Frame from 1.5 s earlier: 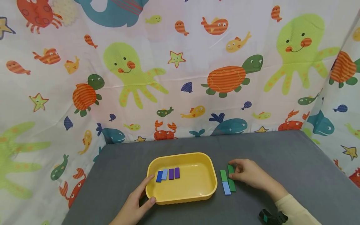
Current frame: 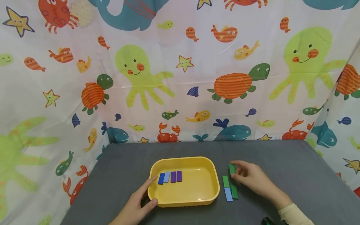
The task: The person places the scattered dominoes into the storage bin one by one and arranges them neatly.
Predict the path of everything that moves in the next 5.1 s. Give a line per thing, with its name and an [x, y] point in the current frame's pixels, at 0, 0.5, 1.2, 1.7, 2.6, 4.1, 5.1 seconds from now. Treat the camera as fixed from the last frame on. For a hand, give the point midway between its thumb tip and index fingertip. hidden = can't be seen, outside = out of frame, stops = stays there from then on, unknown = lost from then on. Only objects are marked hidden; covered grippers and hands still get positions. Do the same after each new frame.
dark green domino: [232, 169] [229, 164] [220, 162] [208, 163] [191, 167] [183, 174] [184, 176]
right hand: [231, 168] [227, 164] [218, 162] [207, 163] [190, 167] [182, 174] [183, 176]

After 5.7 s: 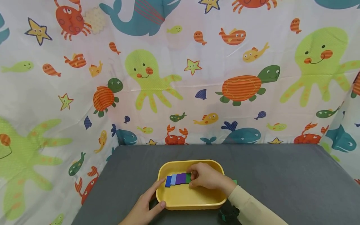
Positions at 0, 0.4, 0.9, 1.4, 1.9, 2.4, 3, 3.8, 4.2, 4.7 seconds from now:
right hand: [189, 179] [188, 174] [191, 169] [199, 166] [208, 163] [220, 162] [232, 170] [237, 179] [240, 185] [240, 189]

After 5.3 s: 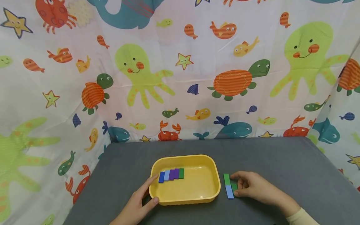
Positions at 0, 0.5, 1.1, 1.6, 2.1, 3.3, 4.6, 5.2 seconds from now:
dark green domino: [235, 186] [235, 189] [234, 185] [234, 182] [234, 181] [233, 174] [217, 169] [202, 166]
right hand: [232, 186] [233, 189] [232, 185] [232, 182] [232, 181] [230, 172] [216, 166] [202, 164]

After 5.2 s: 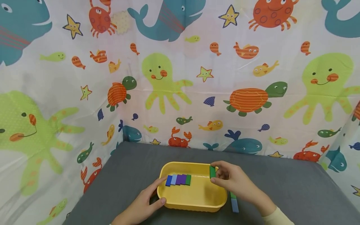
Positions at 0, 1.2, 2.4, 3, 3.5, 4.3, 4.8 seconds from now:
dark green domino: [213, 173] [196, 172] [193, 178] [194, 178] stops
right hand: [211, 172] [195, 172] [192, 178] [192, 179] [192, 179] [192, 172] [203, 166]

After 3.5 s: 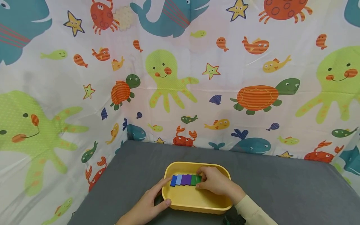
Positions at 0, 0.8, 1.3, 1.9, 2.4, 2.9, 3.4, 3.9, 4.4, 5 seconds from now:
right hand: [197, 180] [197, 172] [209, 167] [219, 168] [226, 170] [237, 178] [243, 185] [241, 191] stops

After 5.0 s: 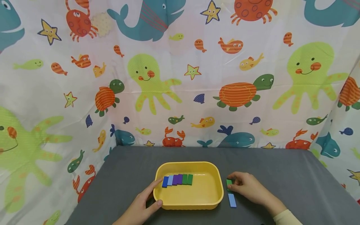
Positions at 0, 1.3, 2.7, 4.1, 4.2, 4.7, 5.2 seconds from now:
light green domino: [229, 185] [229, 182] [227, 170] [210, 162] [208, 162] [200, 165] [198, 167]
right hand: [227, 183] [227, 181] [226, 169] [209, 162] [207, 163] [199, 165] [197, 168]

